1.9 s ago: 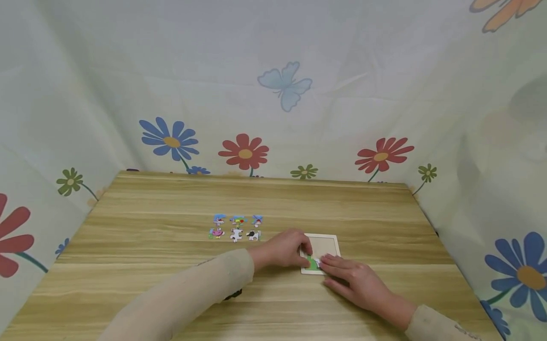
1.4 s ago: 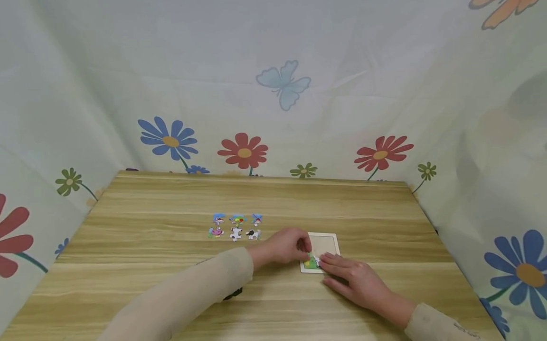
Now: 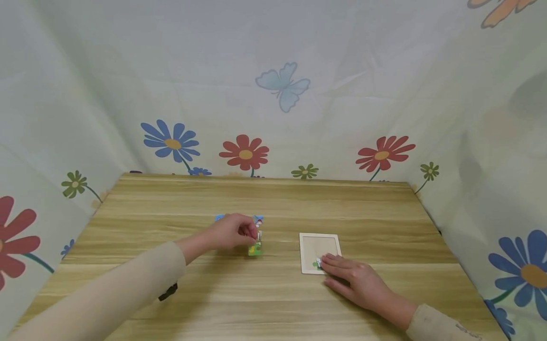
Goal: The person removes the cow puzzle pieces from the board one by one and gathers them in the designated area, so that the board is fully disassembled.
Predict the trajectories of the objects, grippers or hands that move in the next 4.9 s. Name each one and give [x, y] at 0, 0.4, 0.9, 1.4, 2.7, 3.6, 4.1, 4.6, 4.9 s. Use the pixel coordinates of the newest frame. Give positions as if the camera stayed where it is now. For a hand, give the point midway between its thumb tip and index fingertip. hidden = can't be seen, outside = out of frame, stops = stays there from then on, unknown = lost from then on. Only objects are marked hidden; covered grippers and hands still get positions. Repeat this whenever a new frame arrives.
green and yellow puzzle piece: [255, 250] [234, 251] [213, 256] [205, 258] [209, 257] [213, 254] stops
left hand: [251, 238] [230, 240] [210, 245] [203, 246] [208, 254] stops

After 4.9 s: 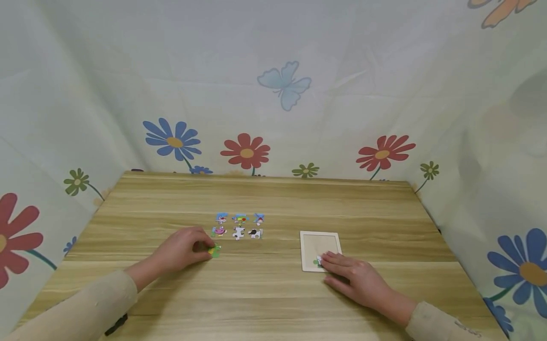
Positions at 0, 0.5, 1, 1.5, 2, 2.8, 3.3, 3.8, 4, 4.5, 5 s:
left hand: [209, 250] [221, 245] [261, 241] [291, 245] [307, 250] [314, 257] [315, 262] [315, 262] [314, 261] [314, 259] [315, 255]

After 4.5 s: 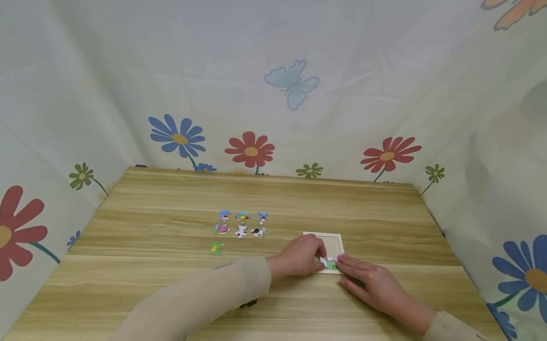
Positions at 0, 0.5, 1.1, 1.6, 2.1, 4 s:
green puzzle piece with white cow legs: [327, 264] [327, 264] [312, 257] [279, 248] [253, 244] [238, 247]
left hand: [317, 259] [318, 256] [304, 248] [273, 240] [248, 235] [234, 245]

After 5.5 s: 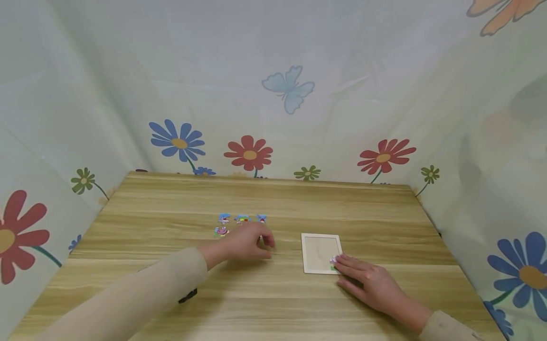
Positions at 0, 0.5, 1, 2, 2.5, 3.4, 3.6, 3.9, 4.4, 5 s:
left hand: [267, 249] [297, 255] [308, 255] [318, 257] [321, 257] [328, 259] [328, 259] [327, 259] [328, 256] [328, 253]
right hand: [330, 270] [331, 271] [332, 265] [334, 258] stops

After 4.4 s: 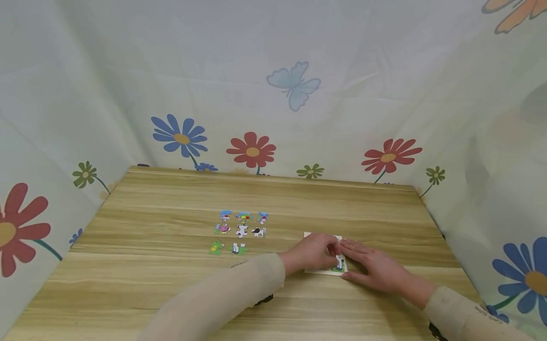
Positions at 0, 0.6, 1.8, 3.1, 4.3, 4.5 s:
white, black and green corner puzzle piece: [338, 263] [338, 263] [283, 242] [259, 251] stops
left hand: [330, 256] [330, 253] [278, 234] [255, 242] stops

